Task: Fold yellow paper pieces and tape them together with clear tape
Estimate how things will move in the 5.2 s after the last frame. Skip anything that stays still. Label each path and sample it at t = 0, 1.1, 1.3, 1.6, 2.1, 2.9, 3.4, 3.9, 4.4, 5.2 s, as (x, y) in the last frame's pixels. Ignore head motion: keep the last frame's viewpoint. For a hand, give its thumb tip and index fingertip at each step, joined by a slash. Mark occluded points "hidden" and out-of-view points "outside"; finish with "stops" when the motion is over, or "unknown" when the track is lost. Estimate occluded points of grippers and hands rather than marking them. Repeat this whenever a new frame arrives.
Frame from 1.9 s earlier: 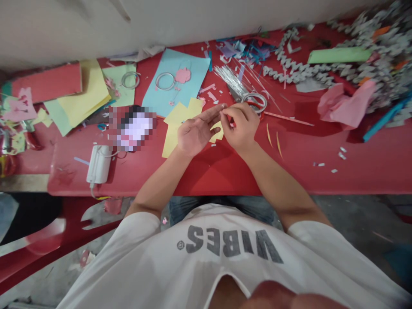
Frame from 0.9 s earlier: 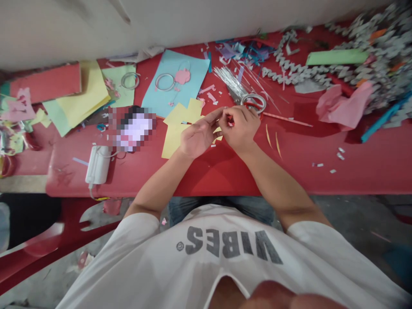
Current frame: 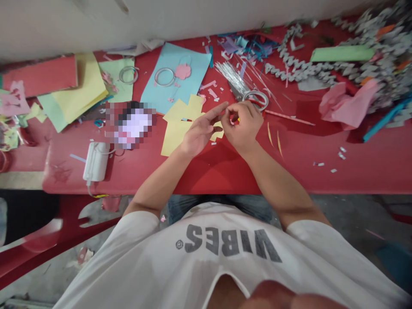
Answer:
yellow paper piece with jagged cut edges: (216, 130) (216, 130) (216, 130) (216, 130) (216, 130) (216, 130) (216, 130) (216, 130) (216, 130) (205, 125)
left hand: (213, 126)/(230, 105) (215, 130)/(229, 108) (216, 130)/(230, 108) (217, 125)/(228, 111) (217, 123)/(224, 116) (207, 117)/(221, 108) (208, 117)/(223, 109) (207, 115)/(222, 115) (208, 132)/(203, 110) (207, 123)/(198, 100)
right hand: (229, 111)/(228, 115) (230, 115)/(231, 115) (231, 115)/(232, 114) (228, 114)/(231, 115) (226, 116)/(227, 118) (223, 112)/(223, 110) (225, 112)/(221, 111) (231, 113)/(229, 113) (226, 107)/(228, 108) (217, 117)/(217, 119)

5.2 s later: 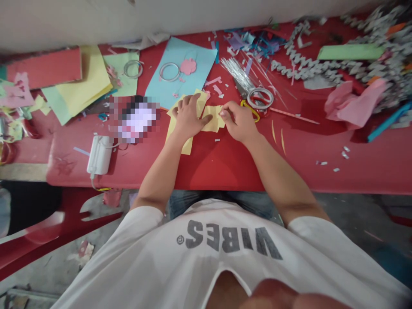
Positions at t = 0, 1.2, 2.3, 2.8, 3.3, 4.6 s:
yellow paper piece with jagged cut edges: (212, 118) (210, 112) (211, 115) (218, 90) (217, 102) (224, 125)
left hand: (212, 118)/(203, 95) (210, 105)/(209, 100) unknown
right hand: (223, 112)/(222, 115) (233, 103)/(228, 104) (230, 105)/(222, 113) unknown

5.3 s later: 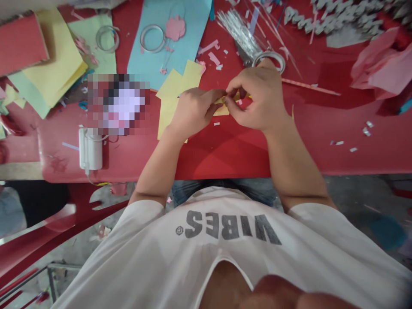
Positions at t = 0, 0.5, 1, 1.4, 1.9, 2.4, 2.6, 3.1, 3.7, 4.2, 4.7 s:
yellow paper piece with jagged cut edges: (222, 106) (220, 111) (222, 114) (223, 103) (221, 96) (223, 100) (225, 100) (227, 94) (224, 97) (223, 99) (221, 101)
left hand: (218, 105)/(225, 97) (221, 105)/(223, 103) (223, 108)/(223, 109) (221, 90)/(217, 104) (210, 76)/(209, 90) (214, 78)/(215, 79) (214, 78)/(214, 83) (214, 78)/(217, 83) (219, 79)/(212, 91) (209, 74)/(211, 86) (215, 79)/(219, 84)
right hand: (225, 100)/(226, 96) (226, 100)/(226, 100) (226, 104)/(226, 108) (233, 92)/(229, 88) (231, 91)/(235, 67) (228, 90)/(233, 77) (227, 92)/(234, 77) (228, 80)/(239, 68) (225, 83)/(234, 74) (233, 80)/(239, 71) (223, 89)/(224, 89)

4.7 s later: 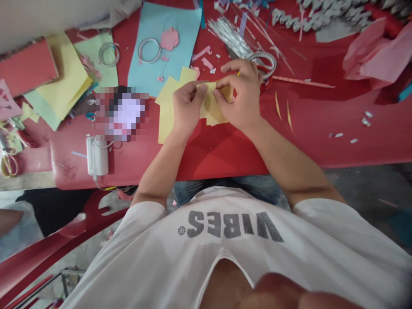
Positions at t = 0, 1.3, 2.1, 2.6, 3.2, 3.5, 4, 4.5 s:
yellow paper piece with jagged cut edges: (214, 103) (215, 104) (213, 102) (211, 100) (212, 99) (213, 103) (213, 102) (209, 97)
left hand: (207, 82)/(211, 87) (213, 92)/(211, 84) (211, 90)/(208, 82) (208, 90)/(208, 80) (213, 100)/(208, 79) (214, 99)/(207, 79) (216, 98)/(207, 80) (208, 90)/(200, 83)
right hand: (215, 91)/(217, 91) (220, 85)/(222, 92) (217, 100)/(219, 97) (215, 102)/(220, 99) (220, 93)/(226, 94) (213, 93)/(223, 81) (223, 91)/(223, 85) (215, 97)/(219, 96)

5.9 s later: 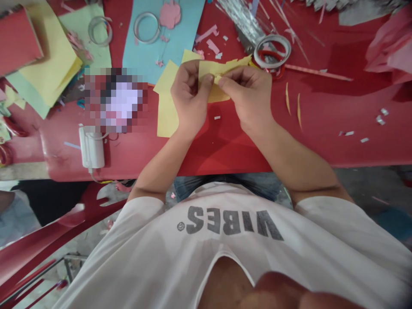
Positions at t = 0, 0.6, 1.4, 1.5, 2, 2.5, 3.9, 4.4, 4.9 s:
yellow paper piece with jagged cut edges: (218, 79) (221, 80) (221, 83) (221, 84) (221, 84) (221, 84) (221, 87) stops
left hand: (214, 74)/(208, 69) (220, 78)/(212, 74) (215, 79)/(209, 70) (219, 83)/(211, 69) (221, 87)/(220, 71) (220, 86)/(220, 70) (217, 82)/(211, 66) (212, 79)/(210, 64) (217, 76)/(214, 66)
right hand: (220, 80)/(223, 85) (222, 81)/(236, 92) (227, 86)/(236, 93) (228, 87)/(235, 93) (229, 88)/(237, 92) (228, 88)/(235, 93) (231, 76)/(235, 87) (226, 77)/(227, 89) (226, 79)/(229, 91)

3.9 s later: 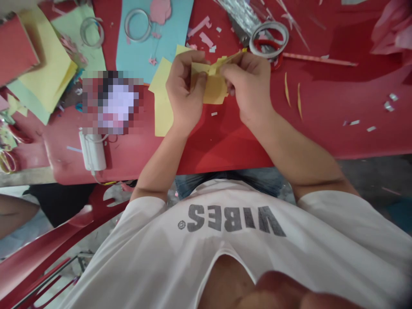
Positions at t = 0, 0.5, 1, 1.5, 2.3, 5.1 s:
left hand: (209, 77)/(202, 60) (204, 74)/(201, 58) (208, 71)/(205, 60) (208, 76)/(208, 61) (217, 86)/(207, 51) unknown
right hand: (224, 70)/(228, 81) (219, 71)/(220, 83) (219, 73)/(223, 86) (217, 75)/(222, 85) unknown

